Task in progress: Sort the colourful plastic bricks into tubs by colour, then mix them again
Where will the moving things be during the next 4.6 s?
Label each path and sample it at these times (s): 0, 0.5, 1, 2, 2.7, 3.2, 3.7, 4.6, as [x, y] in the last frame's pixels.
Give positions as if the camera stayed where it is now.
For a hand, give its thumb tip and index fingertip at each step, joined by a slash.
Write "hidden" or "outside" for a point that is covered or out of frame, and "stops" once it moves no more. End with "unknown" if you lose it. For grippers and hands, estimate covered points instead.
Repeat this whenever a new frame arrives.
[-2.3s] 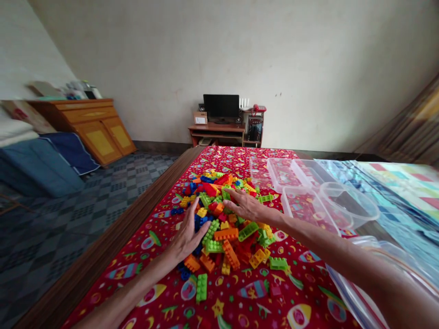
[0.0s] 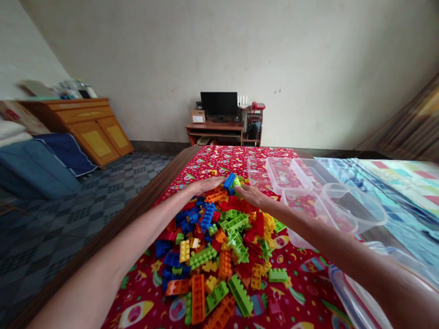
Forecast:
left hand: [230, 179]/[233, 184] [203, 218]/[211, 205] [169, 253]/[160, 220] outside/[202, 261] [251, 257]/[246, 209] [192, 173]/[194, 171] unknown
right hand: [234, 186]/[236, 196] [233, 206]/[225, 193] [216, 272]/[191, 248] [265, 264]/[246, 237] [241, 191]/[237, 187] [216, 175]/[217, 173] [228, 194]/[226, 196] [234, 302]/[223, 279]

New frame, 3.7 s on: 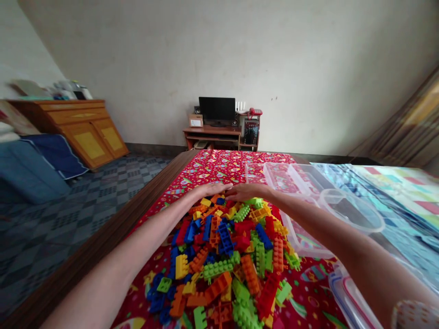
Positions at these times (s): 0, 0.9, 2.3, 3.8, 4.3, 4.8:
pile of colourful plastic bricks: [223, 254] [222, 246] [232, 245] [225, 244] [224, 248] [226, 247]
right hand: [227, 199]/[224, 201] [232, 316]/[220, 290] outside [268, 281]/[259, 255] [228, 265]/[217, 241] [287, 295]/[287, 261]

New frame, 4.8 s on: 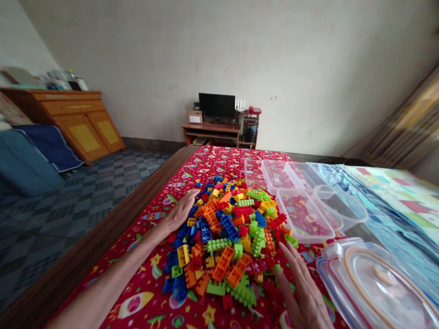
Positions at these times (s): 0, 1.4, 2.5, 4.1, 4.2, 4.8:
pile of colourful plastic bricks: [226, 234] [208, 240] [207, 236] [208, 239] stops
left hand: [195, 199]/[201, 193] [189, 196]/[185, 186] [188, 195]/[186, 185] [205, 168]/[209, 169] [211, 169]/[216, 174] [233, 170]/[236, 171]
right hand: [279, 274]/[281, 245] [217, 188]/[220, 175] [234, 210]/[239, 201] [255, 195]/[250, 194] [255, 194]/[250, 191] [253, 193]/[252, 186]

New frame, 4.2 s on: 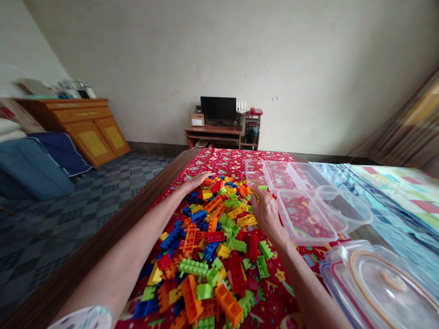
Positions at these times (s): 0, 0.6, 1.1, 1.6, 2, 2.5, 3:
pile of colourful plastic bricks: [209, 242] [209, 245] [211, 244] [214, 247] [217, 244] [220, 246] [222, 238]
left hand: [212, 172]/[217, 176] [233, 173]/[237, 173] [241, 188]/[241, 192] [196, 240]/[208, 215] [193, 308]/[210, 281] [234, 234]/[241, 215] [151, 273]/[161, 246]
right hand: [255, 197]/[250, 193] [254, 195]/[253, 188] [257, 196]/[255, 198] [245, 204]/[246, 203] [215, 225]/[213, 211] [246, 215]/[240, 201] outside

